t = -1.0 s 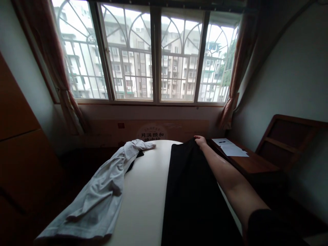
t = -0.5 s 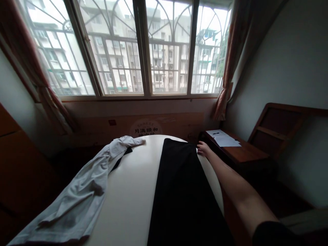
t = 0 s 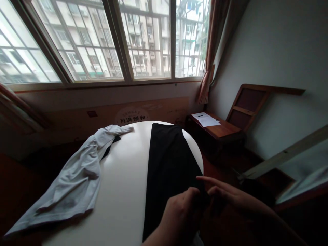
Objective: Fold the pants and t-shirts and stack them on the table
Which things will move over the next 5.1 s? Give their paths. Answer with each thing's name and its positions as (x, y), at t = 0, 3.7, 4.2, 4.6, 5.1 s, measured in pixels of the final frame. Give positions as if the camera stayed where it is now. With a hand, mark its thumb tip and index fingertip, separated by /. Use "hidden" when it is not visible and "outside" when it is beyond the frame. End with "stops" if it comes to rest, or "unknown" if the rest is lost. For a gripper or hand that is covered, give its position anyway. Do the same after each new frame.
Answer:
black pants: (169, 174) (167, 203) (164, 191) (163, 183) (161, 175)
left hand: (199, 205)/(200, 206) outside unknown
right hand: (211, 184)/(197, 178) outside/(210, 232) unknown

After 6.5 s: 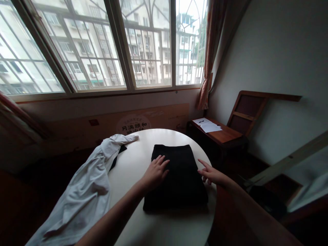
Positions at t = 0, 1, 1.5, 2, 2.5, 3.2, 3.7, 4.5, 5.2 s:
black pants: (175, 176) (177, 176) (175, 176) (174, 177) (173, 176) (174, 172) (176, 169) (187, 142) (183, 147)
left hand: (167, 170)/(169, 161) (192, 159)/(190, 152) (201, 173)/(194, 162) (170, 196)/(168, 179) (150, 209)/(161, 201) (146, 201)/(157, 185) (149, 187)/(154, 184) (171, 108)/(169, 109) (169, 169)/(177, 164)
right hand: (196, 170)/(198, 159) (207, 211)/(201, 201) (222, 188)/(222, 179) (188, 198)/(185, 181) (182, 213)/(177, 187) (207, 200)/(196, 190) (204, 184)/(202, 181) (206, 107)/(207, 106) (209, 157)/(203, 153)

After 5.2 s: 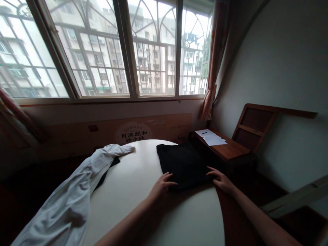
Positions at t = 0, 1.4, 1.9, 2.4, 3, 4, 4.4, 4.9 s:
black pants: (184, 165) (185, 166) (190, 170) (193, 171) (192, 170) (191, 168) (192, 169) (190, 175)
left hand: (166, 193)/(176, 186) (175, 192)/(179, 189) (175, 192)/(184, 182) (169, 150)/(170, 147) (183, 171)/(181, 167) (190, 202)/(189, 197) (196, 236)/(189, 206) (145, 209)/(146, 189)
right hand: (215, 181)/(207, 174) (193, 156)/(191, 148) (199, 156)/(199, 149) (199, 155)/(200, 150) (199, 153)/(199, 160) (198, 154)/(199, 155) (179, 166)/(179, 157) (169, 167)/(169, 159)

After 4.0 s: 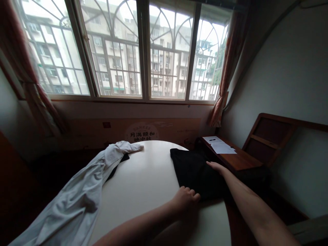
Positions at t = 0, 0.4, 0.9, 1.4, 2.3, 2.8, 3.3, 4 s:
black pants: (198, 173) (199, 174) (197, 180) stops
left hand: (196, 207)/(195, 202) (201, 242)/(194, 211) (152, 206)/(154, 187) (137, 204)/(141, 190) (136, 203)/(138, 191) (133, 202)/(138, 195) (129, 205)/(134, 202) (126, 216)/(134, 213)
right hand: (206, 160)/(207, 161) (186, 169)/(186, 160) (177, 169)/(177, 161) (159, 182)/(162, 173) (159, 184)/(162, 174) (158, 183)/(160, 177) (159, 183)/(160, 177) (157, 184)/(157, 180)

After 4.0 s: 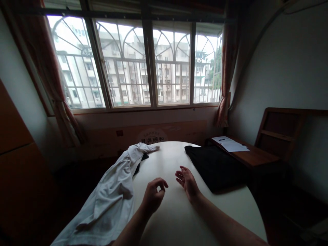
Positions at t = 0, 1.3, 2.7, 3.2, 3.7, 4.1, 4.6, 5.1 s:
white t-shirt: (108, 198) (108, 198) hidden (147, 177) (141, 192) (134, 201) (132, 206) (147, 210)
right hand: (181, 168)/(180, 167) (180, 170)/(180, 169) (180, 168)/(178, 168) (185, 164)/(171, 171) (186, 173)/(183, 166) (180, 176)/(177, 174) (179, 223)/(164, 214) (186, 170)/(184, 169)

